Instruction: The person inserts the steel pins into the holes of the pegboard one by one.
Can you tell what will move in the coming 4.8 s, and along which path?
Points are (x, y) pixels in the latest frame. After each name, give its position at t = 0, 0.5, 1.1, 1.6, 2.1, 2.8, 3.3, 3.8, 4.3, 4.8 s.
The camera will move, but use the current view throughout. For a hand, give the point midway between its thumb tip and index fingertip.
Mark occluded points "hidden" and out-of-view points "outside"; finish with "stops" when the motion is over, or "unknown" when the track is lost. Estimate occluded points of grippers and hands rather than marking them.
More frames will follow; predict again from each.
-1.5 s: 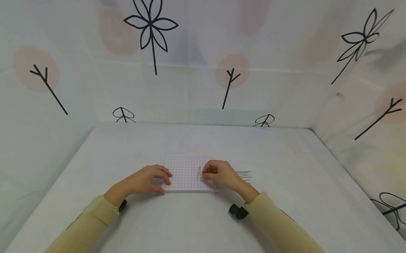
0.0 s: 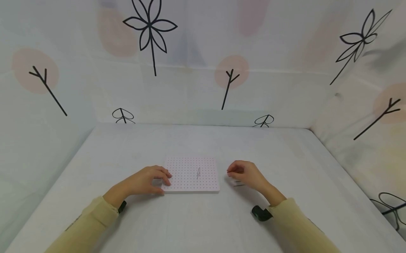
steel pin: (243, 172) (243, 172) (243, 172) (240, 172) (241, 173) (241, 172) (237, 167) (232, 168) (225, 167) (218, 168)
right hand: (234, 175) (240, 174) (245, 173) (247, 173) (246, 175) (246, 171) (242, 169) (236, 170) (229, 169) (223, 170)

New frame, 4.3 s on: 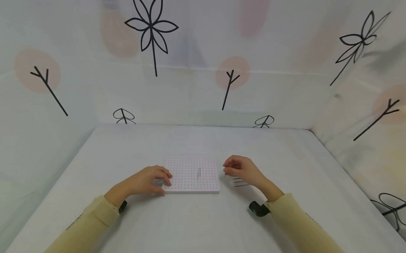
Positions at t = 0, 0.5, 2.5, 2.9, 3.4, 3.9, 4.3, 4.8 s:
steel pin: (226, 167) (219, 168) (202, 175) stops
right hand: (230, 170) (224, 170) (206, 176) (208, 176) (214, 175) (221, 176) (227, 176) (234, 176)

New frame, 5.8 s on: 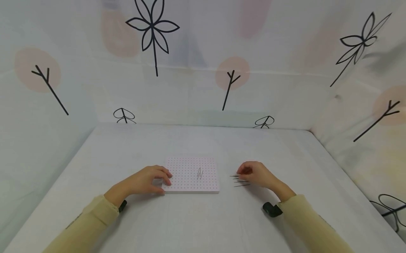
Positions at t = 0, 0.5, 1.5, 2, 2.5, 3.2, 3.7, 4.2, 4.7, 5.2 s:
steel pin: (238, 176) (239, 175) (241, 173) (239, 169) (233, 169) (225, 169) (220, 168) (214, 169) (209, 169) (205, 170)
right hand: (245, 177) (245, 177) (246, 174) (243, 171) (237, 171) (229, 171) (225, 171) (220, 171) (215, 171) (211, 172)

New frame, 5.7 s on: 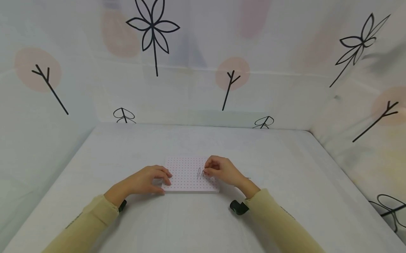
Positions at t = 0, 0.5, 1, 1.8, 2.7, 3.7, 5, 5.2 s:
steel pin: (238, 178) (238, 178) (238, 178) (238, 178) (238, 178) (239, 179) (232, 172) (230, 171)
right hand: (211, 171) (210, 173) (214, 174) (228, 174) (240, 177) (242, 181) (237, 174) (235, 174)

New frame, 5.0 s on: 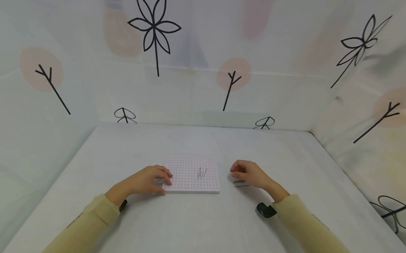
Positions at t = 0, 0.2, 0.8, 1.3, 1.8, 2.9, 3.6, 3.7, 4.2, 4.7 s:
steel pin: (233, 172) (231, 171) (224, 169) (217, 170) (211, 171) (205, 175) stops
right hand: (237, 175) (235, 174) (228, 172) (222, 172) (216, 174) (211, 177) (224, 178) (226, 178) (234, 178) (241, 179)

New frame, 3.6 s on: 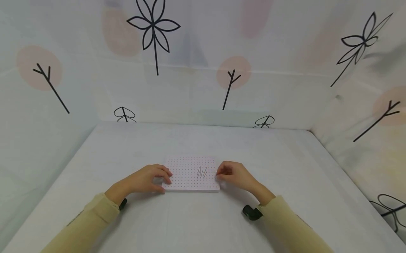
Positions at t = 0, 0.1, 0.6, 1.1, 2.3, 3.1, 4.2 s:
steel pin: (239, 180) (239, 180) (239, 180) (239, 180) (239, 180) (240, 179) (230, 169)
right hand: (223, 177) (225, 177) (234, 177) (241, 178) (244, 180) (244, 180) (234, 171)

